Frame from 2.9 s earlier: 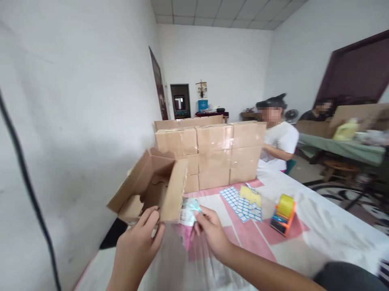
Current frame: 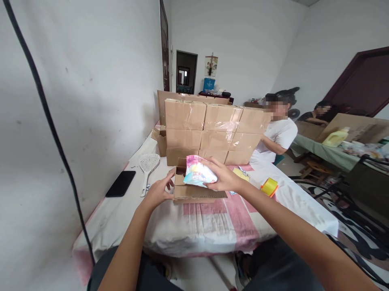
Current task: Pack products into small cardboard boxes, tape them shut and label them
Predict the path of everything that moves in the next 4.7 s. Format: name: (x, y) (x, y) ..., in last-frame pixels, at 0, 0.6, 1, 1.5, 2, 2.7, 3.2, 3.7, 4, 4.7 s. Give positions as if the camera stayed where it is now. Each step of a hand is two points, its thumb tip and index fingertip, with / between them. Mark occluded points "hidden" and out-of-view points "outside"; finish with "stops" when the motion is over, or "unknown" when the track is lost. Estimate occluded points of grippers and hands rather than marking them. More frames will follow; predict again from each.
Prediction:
pink and teal soft pack: (200, 171) (201, 170) (195, 172) (193, 180) (197, 181) hidden hidden hidden hidden hidden
orange and blue tape dispenser with yellow roll: (269, 188) (269, 188) (269, 188) (269, 188) (269, 188) (269, 188) (266, 191) (265, 189) (267, 191) (242, 214)
left hand: (176, 196)/(176, 172) (192, 192)/(184, 180) (178, 184)/(175, 179) (178, 183)/(170, 171) (185, 190)/(183, 187) (190, 190)/(192, 177) (203, 189)/(200, 177) (204, 191)/(202, 178) (205, 190)/(203, 179) (229, 217)/(223, 190)
right hand: (207, 183)/(198, 160) (205, 181)/(200, 159) (202, 182)/(190, 165) (200, 179)/(198, 175) (219, 176)/(214, 171) (228, 180)/(225, 170) (266, 181)/(264, 184) (260, 185)/(261, 191) (269, 187)/(267, 189) (248, 207)/(230, 199)

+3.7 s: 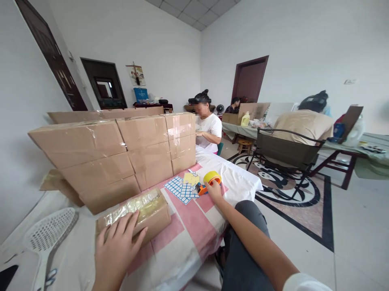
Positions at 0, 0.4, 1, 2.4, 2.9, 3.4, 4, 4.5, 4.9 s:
orange and blue tape dispenser with yellow roll: (209, 183) (209, 185) (188, 229) (202, 193) (202, 192) (202, 198) (197, 202) (203, 192) (206, 186)
strip of clear tape: hidden hidden hidden (198, 226) (199, 225) (197, 231) (198, 234) (192, 237) (170, 233)
left hand: (143, 227)/(138, 211) (143, 225)/(139, 211) (178, 240)/(167, 211) unknown
right hand: (205, 181)/(208, 185) (211, 180)/(210, 182) (190, 218)/(174, 219) (208, 180)/(199, 186) (200, 187)/(198, 187) (205, 185)/(198, 188) (204, 187)/(197, 199) unknown

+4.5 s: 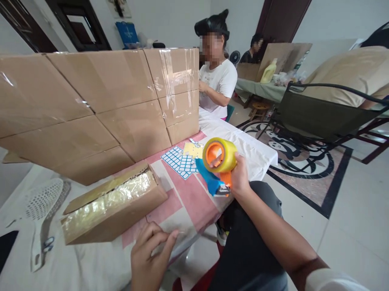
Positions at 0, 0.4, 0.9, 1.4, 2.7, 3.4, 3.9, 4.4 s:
orange and blue tape dispenser with yellow roll: (205, 174) (210, 165) (207, 166) stops
strip of clear tape: (188, 229) (160, 223) (142, 225) (170, 232) (120, 186) hidden hidden hidden
left hand: (169, 231)/(166, 245) (154, 231)/(155, 237) (139, 242)/(136, 257) (166, 233)/(170, 230) (132, 209)/(131, 194) (141, 219)/(139, 206) (145, 222)/(149, 211) (170, 197)/(175, 186)

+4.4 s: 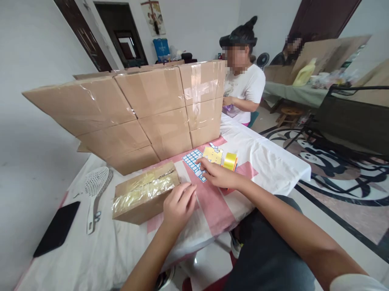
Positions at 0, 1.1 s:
small white label sticker: (200, 166) (192, 188)
left hand: (191, 196)/(196, 187) (190, 193)/(190, 195)
right hand: (206, 174)/(196, 167) (207, 163)/(203, 161)

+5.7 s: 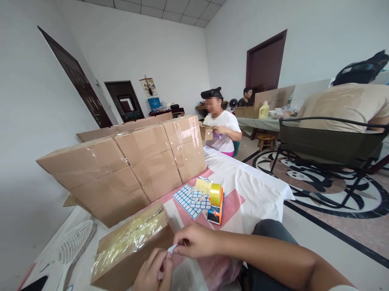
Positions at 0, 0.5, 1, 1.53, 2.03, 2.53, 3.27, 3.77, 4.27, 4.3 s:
small cardboard box with yellowish tape: (131, 249) (131, 249) (135, 243) (137, 241) (134, 246) (206, 153) (223, 156) (214, 156) stops
small white label sticker: (172, 249) (185, 204) (174, 217) (171, 223) (172, 226) (204, 192) (231, 164) (219, 162) stops
right hand: (175, 254)/(176, 255) (186, 208)/(187, 212) (175, 220)/(173, 219) (176, 234)/(168, 227) (175, 263)/(167, 238) (226, 171)/(224, 162) (224, 177)/(229, 164) (214, 180)/(215, 182) (162, 251)/(168, 259) (162, 250)/(168, 258)

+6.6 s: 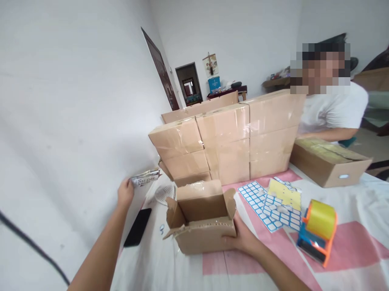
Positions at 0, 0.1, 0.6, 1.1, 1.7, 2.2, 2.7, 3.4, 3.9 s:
small cardboard box with ragged flaps: (202, 218) (201, 222) (200, 236) (200, 236) (200, 236) (200, 236) (200, 236) (201, 229) (200, 234)
white printed pouch: hidden (142, 178) (191, 218) (200, 215) (195, 223) (200, 219) stops
right hand: (222, 239)/(223, 205) (224, 240)/(223, 205) (215, 218)/(204, 188) (197, 203)/(199, 198) (201, 221)/(199, 222) (190, 199)/(167, 230) (158, 279)/(134, 276) (250, 226)/(235, 206) (227, 232)/(226, 208)

